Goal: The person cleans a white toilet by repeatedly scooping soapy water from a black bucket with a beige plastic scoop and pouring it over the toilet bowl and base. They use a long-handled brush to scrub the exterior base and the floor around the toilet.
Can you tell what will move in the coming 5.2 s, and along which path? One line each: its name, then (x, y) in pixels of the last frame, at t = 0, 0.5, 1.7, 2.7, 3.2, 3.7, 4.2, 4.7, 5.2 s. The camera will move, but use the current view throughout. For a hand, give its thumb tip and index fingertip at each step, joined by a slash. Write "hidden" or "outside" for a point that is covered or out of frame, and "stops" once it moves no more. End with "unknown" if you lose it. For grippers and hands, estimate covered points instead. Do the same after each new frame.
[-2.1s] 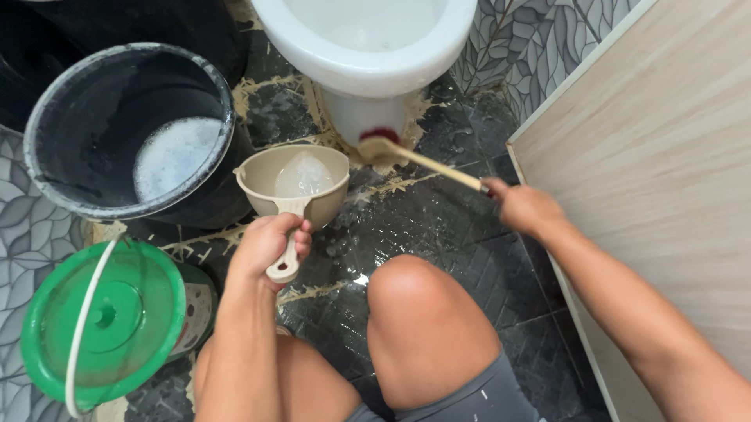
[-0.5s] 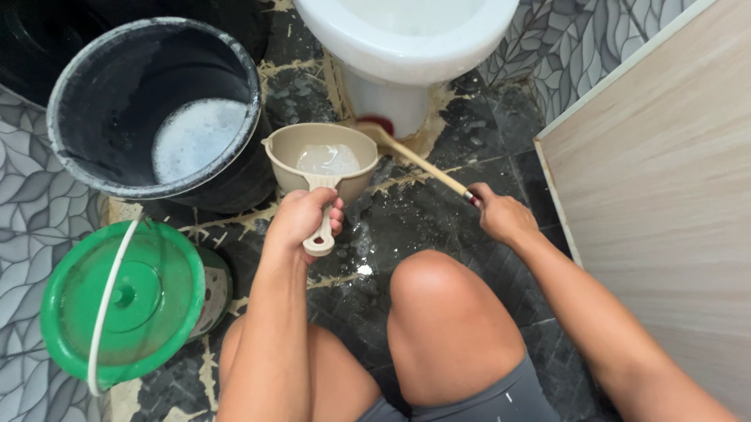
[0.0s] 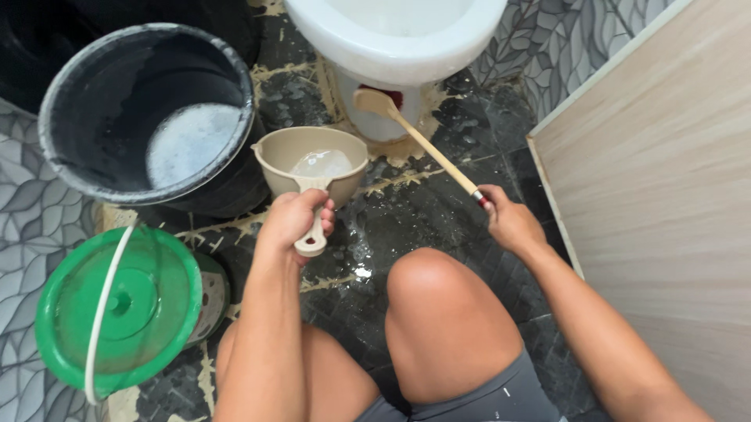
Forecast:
beige plastic scoop: (312, 170) (311, 159) (307, 166) (304, 170) (304, 167) (324, 159) (343, 139) (350, 136) (355, 142)
long-handled brush with red bristles: (439, 157) (455, 194) (392, 160) (405, 197) (406, 172) (439, 161) (471, 132) (463, 119) (454, 158)
left hand: (326, 192)/(330, 201) (324, 187)/(328, 195) (305, 203)/(314, 207) (306, 207)/(313, 210) (307, 208)/(314, 211) (332, 194)/(338, 198) (347, 173)/(352, 176) (354, 173)/(358, 176) (356, 177)/(361, 180)
right hand: (487, 204)/(482, 190) (469, 242)/(468, 235) (375, 183)/(375, 192) (399, 238)/(400, 235) (393, 213)/(397, 211) (438, 204)/(444, 195) (477, 182)/(477, 168) (471, 168)/(473, 150) (464, 211)/(465, 198)

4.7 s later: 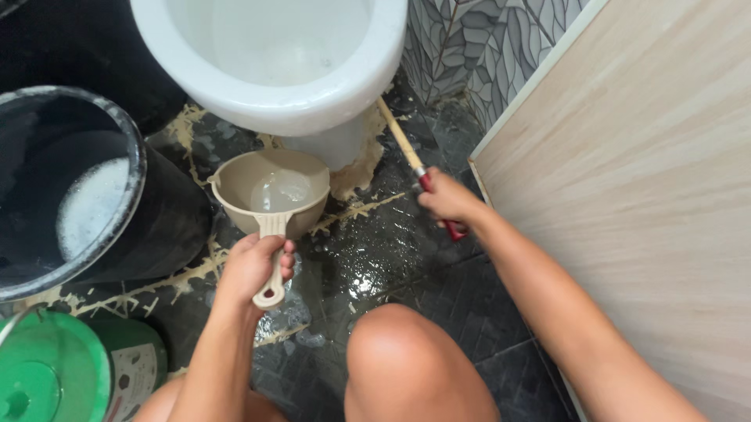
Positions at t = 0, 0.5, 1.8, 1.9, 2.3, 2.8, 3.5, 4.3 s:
beige plastic scoop: (271, 197) (276, 203) (231, 224) (232, 228) (228, 236) (228, 230) (224, 233) (214, 246)
long-handled brush with red bristles: (408, 150) (401, 195) (377, 221) (378, 202) (409, 213) (423, 184) (413, 175) (387, 181)
left hand: (279, 236)/(286, 237) (281, 241)/(288, 242) (243, 266)/(251, 272) (246, 268)/(254, 273) (243, 268)/(251, 277) (247, 260)/(255, 269) (239, 266)/(246, 273) (228, 284)/(237, 288)
right hand: (423, 201)/(424, 181) (417, 251)/(419, 235) (384, 278)/(389, 263) (375, 255)/(382, 241) (431, 265)/(444, 256) (474, 232)/(476, 209) (472, 209)/(474, 200) (436, 217)/(449, 212)

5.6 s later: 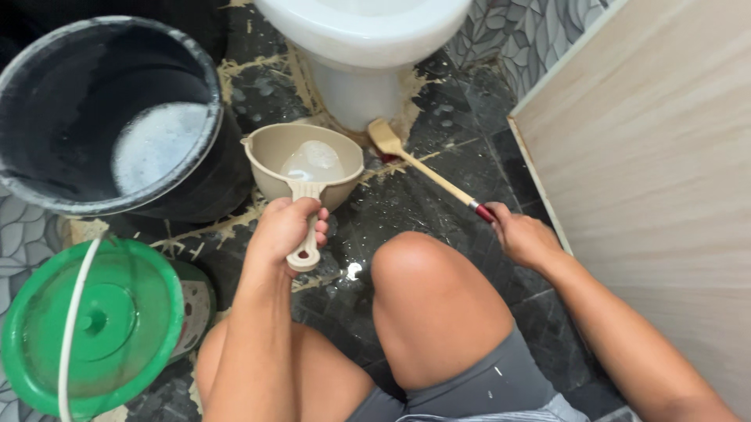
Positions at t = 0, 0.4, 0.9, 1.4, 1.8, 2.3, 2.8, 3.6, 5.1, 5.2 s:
beige plastic scoop: (305, 171) (298, 168) (306, 163) (338, 141) (347, 144) (309, 156) (326, 166) (323, 166) (297, 182) (295, 185)
long-handled brush with red bristles: (447, 185) (438, 167) (417, 103) (460, 135) (453, 137) (442, 129) (440, 95) (430, 94) (446, 180) (458, 178)
left hand: (316, 203)/(323, 209) (305, 203)/(311, 211) (314, 199)/(319, 207) (340, 179)/(341, 187) (327, 166)/(335, 174) (299, 187)/(305, 196) (322, 196)/(328, 205) (323, 197)/(330, 208) (308, 207)/(315, 221) (307, 211)/(315, 224)
right hand: (494, 225)/(489, 205) (471, 222)/(470, 189) (430, 132)/(424, 110) (493, 180)/(492, 159) (487, 193)/(488, 171) (466, 195)/(467, 167) (450, 144)/(452, 121) (449, 136)/(452, 125) (485, 243)/(482, 218) (505, 236)/(501, 210)

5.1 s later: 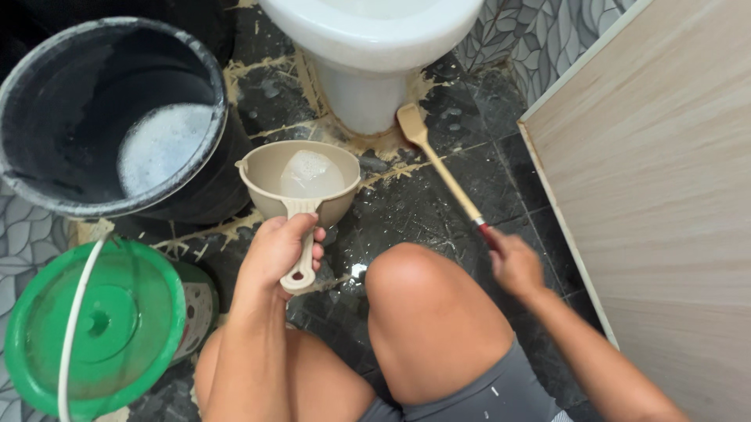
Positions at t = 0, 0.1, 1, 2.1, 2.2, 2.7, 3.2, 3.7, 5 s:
beige plastic scoop: (300, 189) (299, 192) (298, 190) (277, 190) (275, 188) (276, 179) (276, 184) (277, 192) (210, 173)
long-handled brush with red bristles: (454, 188) (466, 186) (407, 188) (353, 118) (347, 135) (367, 142) (388, 149) (431, 156) (482, 189)
left hand: (311, 215)/(318, 229) (310, 219)/(318, 233) (312, 216)/(320, 227) (305, 217)/(316, 228) (304, 212)/(314, 222) (311, 199)/(325, 204) (305, 206)/(317, 212) (289, 219)/(298, 232) (222, 217)/(238, 235)
right hand: (492, 253)/(490, 228) (513, 247)/(510, 220) (445, 229)/(452, 221) (374, 152)/(373, 158) (367, 167)/(369, 172) (396, 158)/(400, 162) (405, 178)/(405, 166) (469, 206)/(472, 187) (523, 233)/(510, 232)

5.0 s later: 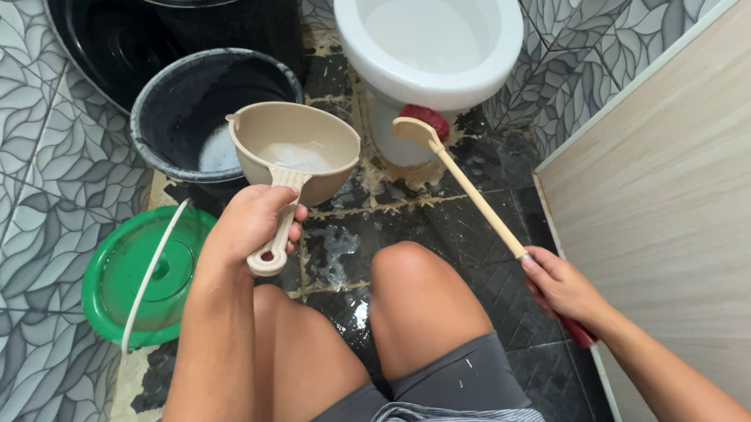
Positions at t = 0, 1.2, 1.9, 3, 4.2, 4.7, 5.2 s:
beige plastic scoop: (293, 157) (270, 160) (310, 150) (318, 179) (273, 166) (282, 178) (290, 180)
long-handled brush with red bristles: (490, 216) (439, 170) (546, 195) (542, 194) (488, 189) (472, 174) (468, 177)
left hand: (293, 190)/(301, 206) (266, 199)/(275, 212) (304, 183)/(309, 202) (311, 213)/(316, 225) (262, 215)/(273, 223) (275, 222)/(284, 230) (283, 221)/(293, 229)
right hand: (521, 256)/(510, 257) (464, 214)/(477, 217) (575, 219)/(589, 227) (574, 230)/(586, 241) (518, 224)/(532, 231) (500, 204)/(514, 211) (493, 200)/(508, 207)

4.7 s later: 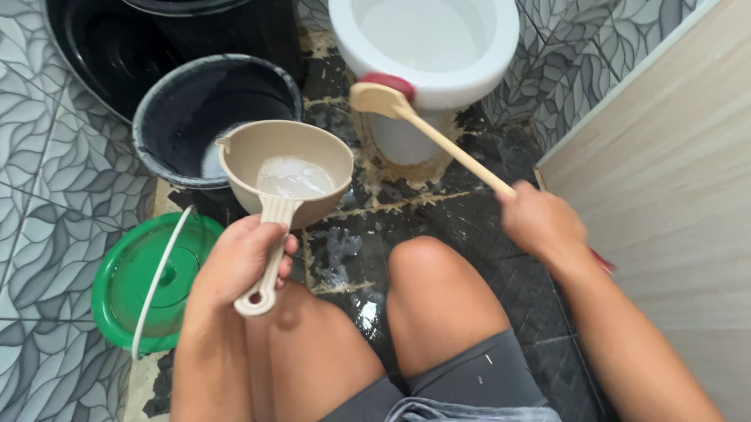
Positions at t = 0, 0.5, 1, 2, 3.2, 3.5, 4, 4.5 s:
beige plastic scoop: (285, 179) (293, 181) (299, 135) outside (289, 113) (302, 139) (309, 148) (308, 154)
long-handled brush with red bristles: (475, 166) (472, 169) (505, 186) (481, 160) (524, 168) (493, 165) (487, 158) (524, 174)
left hand: (281, 223)/(290, 232) (289, 222)/(299, 229) (287, 191)/(301, 203) (366, 41)/(374, 67) (284, 176)/(297, 179) (297, 194)/(308, 198) (303, 202)/(314, 205) (305, 211)/(315, 209)
right hand: (505, 195)/(519, 202) (498, 191)/(513, 198) (530, 210)/(547, 220) (501, 180)/(517, 191) (550, 190)/(567, 204) (518, 184)/(536, 194) (514, 178)/(532, 186) (545, 188)/(567, 197)

